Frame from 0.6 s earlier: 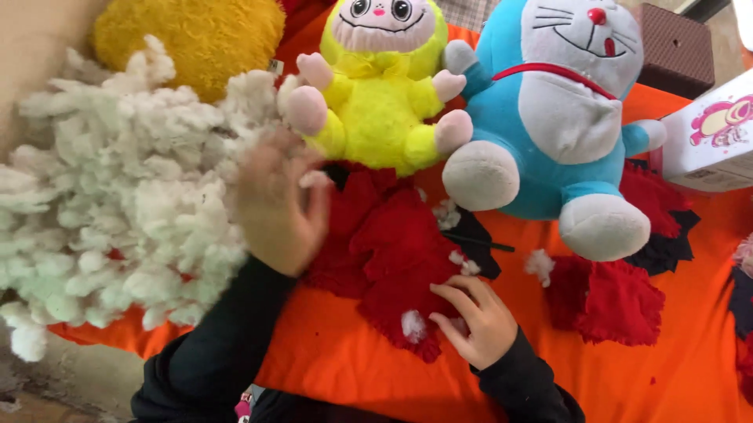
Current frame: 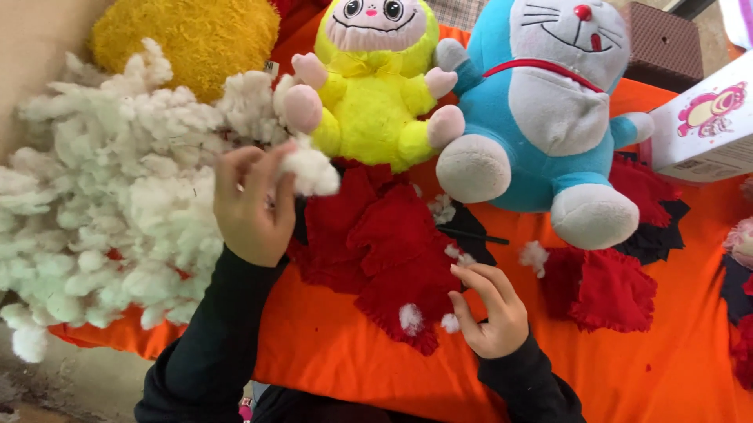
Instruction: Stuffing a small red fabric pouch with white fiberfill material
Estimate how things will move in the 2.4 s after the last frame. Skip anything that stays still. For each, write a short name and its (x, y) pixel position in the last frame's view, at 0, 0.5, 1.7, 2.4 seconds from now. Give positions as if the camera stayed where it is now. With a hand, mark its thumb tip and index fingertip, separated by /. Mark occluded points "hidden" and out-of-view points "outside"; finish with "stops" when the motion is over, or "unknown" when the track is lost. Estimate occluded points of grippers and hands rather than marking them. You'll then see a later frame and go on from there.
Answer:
white fiberfill tuft: (309, 170) (430, 304) (453, 292) (447, 297)
left hand: (288, 168)/(288, 143) (437, 306)/(441, 292) (444, 289)/(452, 262) (443, 300)/(437, 293)
right hand: (453, 294)/(454, 269) (445, 312)/(443, 298) (444, 301)/(451, 271) (445, 309)/(447, 299)

